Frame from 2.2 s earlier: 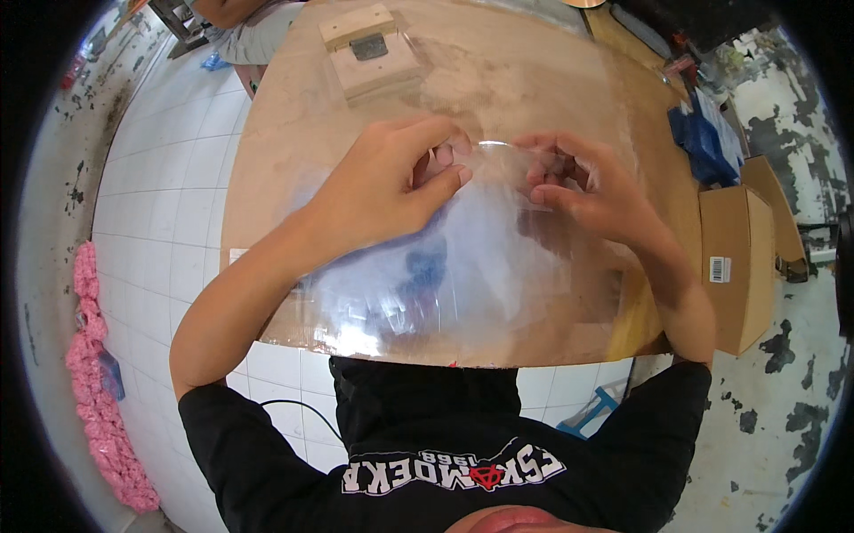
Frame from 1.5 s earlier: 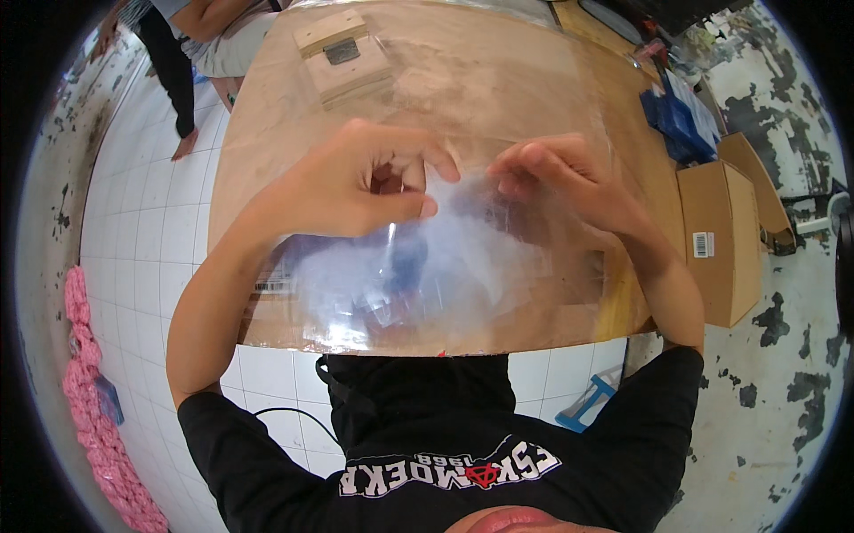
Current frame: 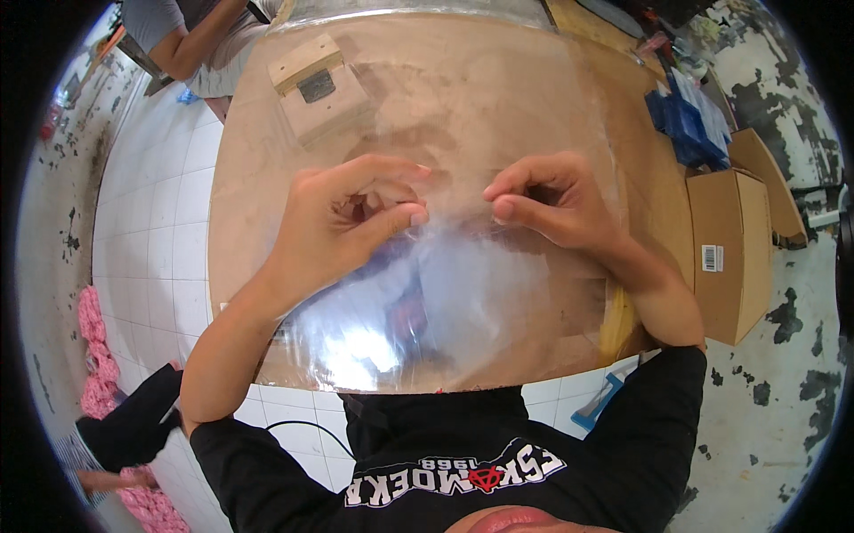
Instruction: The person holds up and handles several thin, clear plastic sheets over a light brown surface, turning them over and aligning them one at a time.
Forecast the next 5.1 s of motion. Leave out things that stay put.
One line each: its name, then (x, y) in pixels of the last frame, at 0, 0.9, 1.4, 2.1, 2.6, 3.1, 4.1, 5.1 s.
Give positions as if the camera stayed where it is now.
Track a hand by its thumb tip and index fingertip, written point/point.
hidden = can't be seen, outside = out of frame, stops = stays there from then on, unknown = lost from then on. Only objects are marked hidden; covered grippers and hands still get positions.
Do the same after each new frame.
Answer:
thin clear plastic sheet: (456, 219) (441, 159) (460, 183) (421, 149) (475, 207) (450, 160) (454, 174) (437, 166)
left hand: (413, 214)/(418, 175) (348, 131)/(361, 140) (392, 157)/(375, 133) (327, 128)/(358, 149) (409, 190)/(412, 203) (355, 137)/(367, 175) (367, 148)/(367, 149) (342, 133)/(347, 137)
right hand: (503, 207)/(489, 201) (550, 126)/(533, 137) (538, 143)/(524, 147) (574, 116)/(557, 122) (553, 139)/(537, 144) (566, 117)/(552, 126) (553, 142)/(526, 150) (532, 146)/(524, 157)

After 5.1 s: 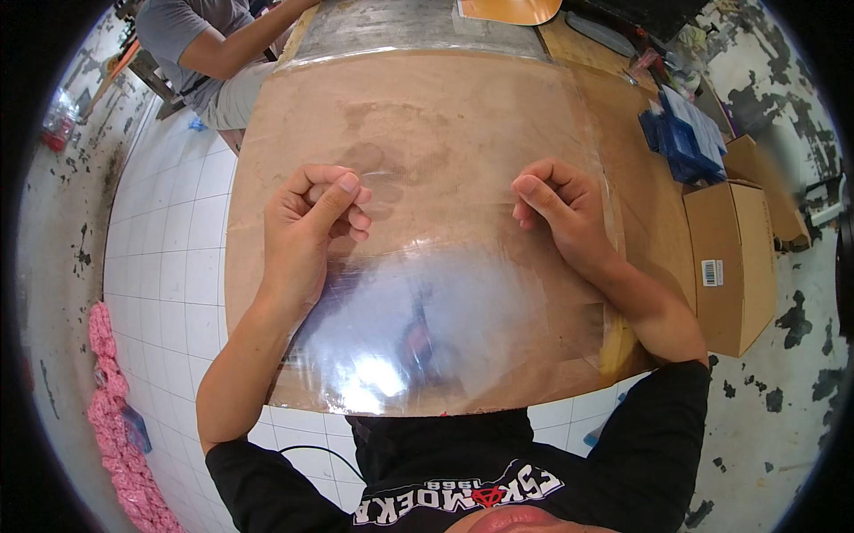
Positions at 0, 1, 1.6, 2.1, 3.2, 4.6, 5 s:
thin clear plastic sheet: (435, 205) (445, 211) (441, 213) (430, 199) (436, 190) (444, 200) (459, 205)
left hand: (347, 176)/(352, 179) (356, 185)/(358, 190) (354, 185)/(359, 188) (326, 164)/(358, 177) (347, 174)/(365, 179) (369, 195)/(371, 192) (371, 193)/(375, 204)
right hand: (524, 180)/(518, 192) (564, 150)/(544, 172) (525, 187)/(504, 179) (537, 164)/(520, 168) (547, 159)/(532, 165) (541, 169)/(528, 177) (565, 150)/(536, 184)

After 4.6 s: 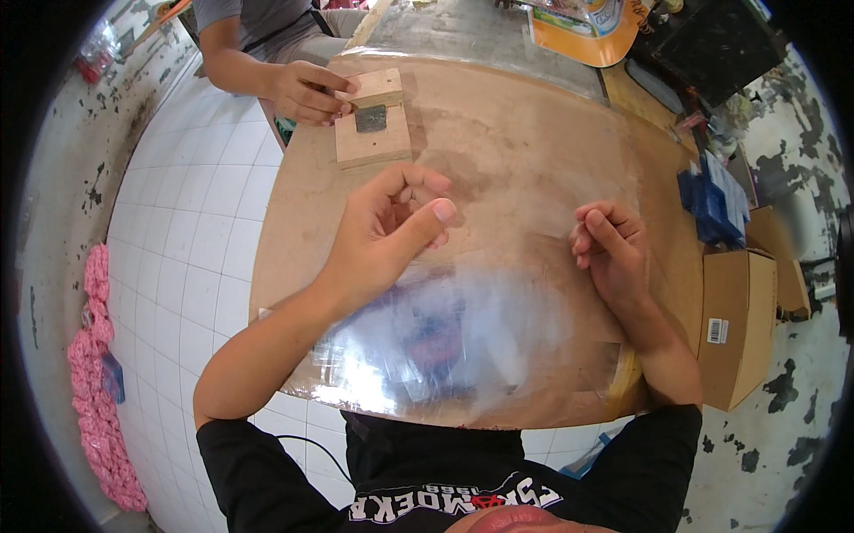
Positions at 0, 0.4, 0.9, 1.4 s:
thin clear plastic sheet: (514, 224) (527, 232) (410, 201) (383, 164)
left hand: (443, 203)/(443, 200) (452, 203)/(451, 214) (328, 162)/(332, 190) (319, 148)/(319, 167)
right hand: (595, 211)/(581, 216) (625, 201)/(593, 225) (485, 148)/(489, 172) (442, 115)/(457, 133)

